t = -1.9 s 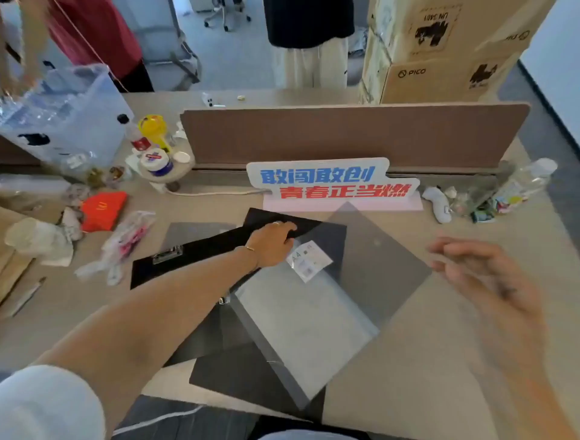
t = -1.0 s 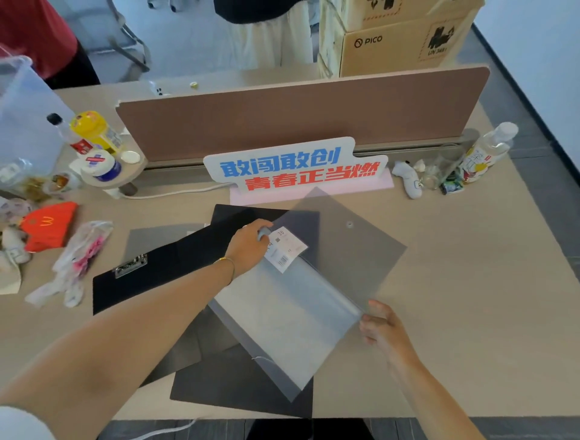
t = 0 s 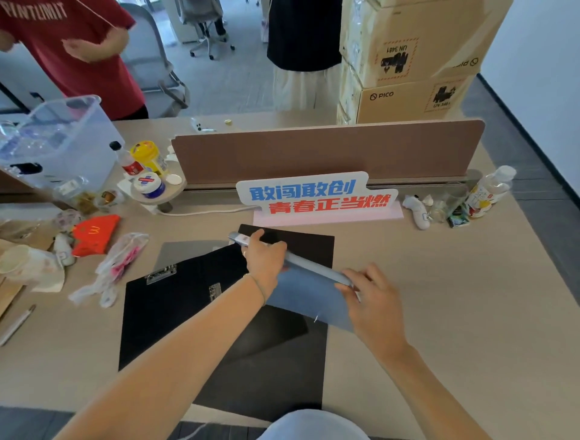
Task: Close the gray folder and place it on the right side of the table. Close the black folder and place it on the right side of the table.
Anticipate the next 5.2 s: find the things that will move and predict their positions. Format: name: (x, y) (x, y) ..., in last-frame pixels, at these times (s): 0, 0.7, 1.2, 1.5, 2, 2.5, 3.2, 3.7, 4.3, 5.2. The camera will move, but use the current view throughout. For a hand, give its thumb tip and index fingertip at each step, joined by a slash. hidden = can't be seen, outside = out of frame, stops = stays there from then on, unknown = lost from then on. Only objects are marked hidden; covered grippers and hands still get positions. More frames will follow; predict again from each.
translucent gray folder: (306, 286) (299, 284) (372, 298) (420, 309) (465, 320) (471, 316) (453, 305) stops
black clip folder: (204, 304) (204, 304) (204, 304) (204, 304) (204, 304) (204, 304) (204, 304) (196, 311) (191, 310) (190, 300)
left hand: (283, 243)/(262, 229) (269, 248)/(265, 220) (341, 260)/(333, 229) (391, 286)/(381, 248) (441, 301)/(426, 265) (431, 283)/(420, 255) (251, 285)/(241, 268) (147, 327)/(144, 321) (113, 342)/(123, 340) (142, 290)/(146, 285)
right hand: (338, 284)/(341, 274) (348, 278)/(355, 258) (418, 288)/(429, 265) (460, 305)/(472, 281) (509, 318)/(509, 297) (500, 313)/(508, 291) (330, 293)/(326, 268) (290, 285)/(290, 273) (282, 285)/(284, 271) (257, 278)/(255, 274)

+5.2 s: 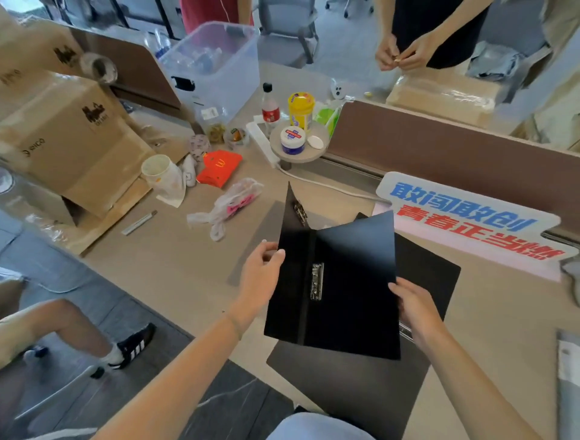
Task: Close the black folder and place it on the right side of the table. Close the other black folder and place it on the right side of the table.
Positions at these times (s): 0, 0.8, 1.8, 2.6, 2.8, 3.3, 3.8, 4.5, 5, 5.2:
black clip folder: (335, 286) (346, 273) (427, 305) outside outside outside outside outside stops
black clip folder: (381, 367) (381, 367) (381, 367) (381, 367) (381, 367) (381, 367) (381, 367) (359, 315) stops
left hand: (280, 250)/(283, 246) (371, 270)/(361, 256) (408, 282)/(377, 258) outside outside outside outside (365, 297)/(357, 275) (328, 287)/(324, 268) (330, 285)/(326, 266)
right hand: (389, 285)/(383, 278) (380, 274)/(373, 265) (504, 324)/(507, 298) outside outside outside outside (469, 345)/(461, 313) (444, 350)/(443, 327) (441, 349)/(441, 325)

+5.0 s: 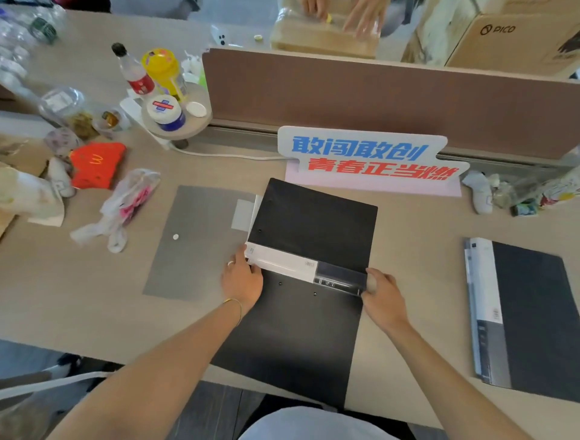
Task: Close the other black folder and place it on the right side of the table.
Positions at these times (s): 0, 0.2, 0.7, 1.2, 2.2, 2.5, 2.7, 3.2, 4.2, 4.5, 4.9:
black clip folder: (304, 281) (302, 282) (323, 271) (337, 260) (314, 256) (329, 255) (364, 259) (492, 295) (520, 320) (524, 322) (550, 325)
left hand: (251, 267)/(244, 248) (251, 265)/(244, 246) (266, 241)/(254, 220) (280, 210)/(262, 184) (276, 246)/(274, 208) (272, 249)/(291, 218) (303, 238)/(319, 212) (470, 269)/(476, 234) (522, 297)/(513, 267) (518, 289)/(509, 261) (475, 276)/(467, 246)
right hand: (368, 294)/(366, 271) (365, 294)/(364, 270) (386, 263)/(388, 238) (395, 246)/(399, 228) (368, 232)/(362, 217) (386, 239)/(386, 227) (418, 244)/(410, 235) (568, 301)/(575, 281) (578, 332)/outside (567, 327)/(577, 307) (518, 293)/(523, 264)

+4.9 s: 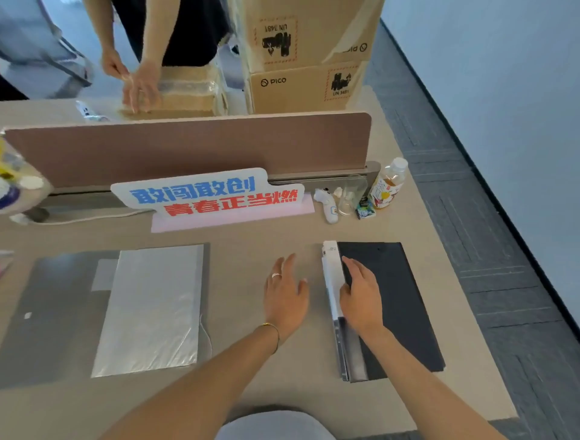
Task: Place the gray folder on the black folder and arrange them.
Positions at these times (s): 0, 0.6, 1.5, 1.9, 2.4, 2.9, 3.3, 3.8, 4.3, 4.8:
black clip folder: (382, 308) (392, 301) stops
translucent gray folder: (109, 313) (109, 313) (158, 305) (164, 304) (152, 302) (163, 302) (198, 302) (202, 306) (196, 303) (203, 290)
left hand: (301, 282)/(294, 256) (116, 327)/(108, 303) (1, 347)/(1, 341) (5, 342)/(17, 341) (3, 331)/(15, 327) (20, 286)/(38, 299) (128, 298)/(135, 296) (133, 299)/(135, 289) (128, 291)/(126, 284) (129, 285)/(124, 272)
right hand: (347, 288)/(346, 261) (201, 312)/(191, 280) (83, 335)/(94, 312) (95, 334)/(102, 314) (94, 341)/(93, 321) (111, 302)/(115, 287) (205, 275)/(201, 265) (209, 299)/(204, 291) (213, 297)/(210, 293) (226, 296)/(233, 280)

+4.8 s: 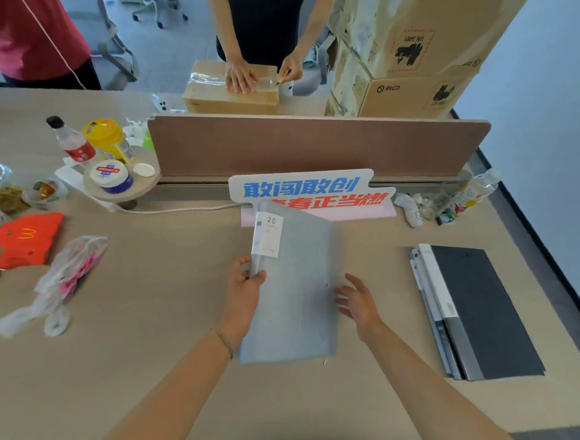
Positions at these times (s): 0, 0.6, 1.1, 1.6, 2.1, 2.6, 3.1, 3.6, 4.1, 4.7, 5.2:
translucent gray folder: (430, 313) hidden hidden hidden hidden hidden hidden (452, 241) hidden hidden hidden
black clip folder: (439, 318) hidden hidden hidden hidden hidden hidden (463, 250) hidden hidden hidden
black clip folder: (478, 310) (478, 310) (478, 310) (478, 310) (478, 310) (483, 271) (489, 225) (448, 262) hidden hidden hidden
translucent gray folder: (290, 286) (403, 285) (491, 303) (487, 311) (481, 310) (481, 314) (514, 283) (481, 284) (435, 267) (377, 259) (366, 259)
left hand: (263, 274)/(256, 261) (360, 259)/(350, 253) (449, 280)/(443, 276) (450, 301)/(437, 287) (454, 296)/(412, 285) (468, 283)/(449, 287) (499, 291)/(480, 259) (447, 293)/(455, 284) (405, 268)/(403, 260) (357, 240)/(344, 243) (336, 242)/(327, 240)
right hand: (343, 291)/(343, 277) (451, 272)/(440, 268) (532, 295)/(521, 281) (526, 304)/(519, 285) (518, 303)/(510, 285) (513, 303)/(506, 290) (542, 274)/(546, 272) (524, 267)/(522, 257) (489, 229)/(467, 232) (414, 232)/(403, 235) (399, 231)/(391, 233)

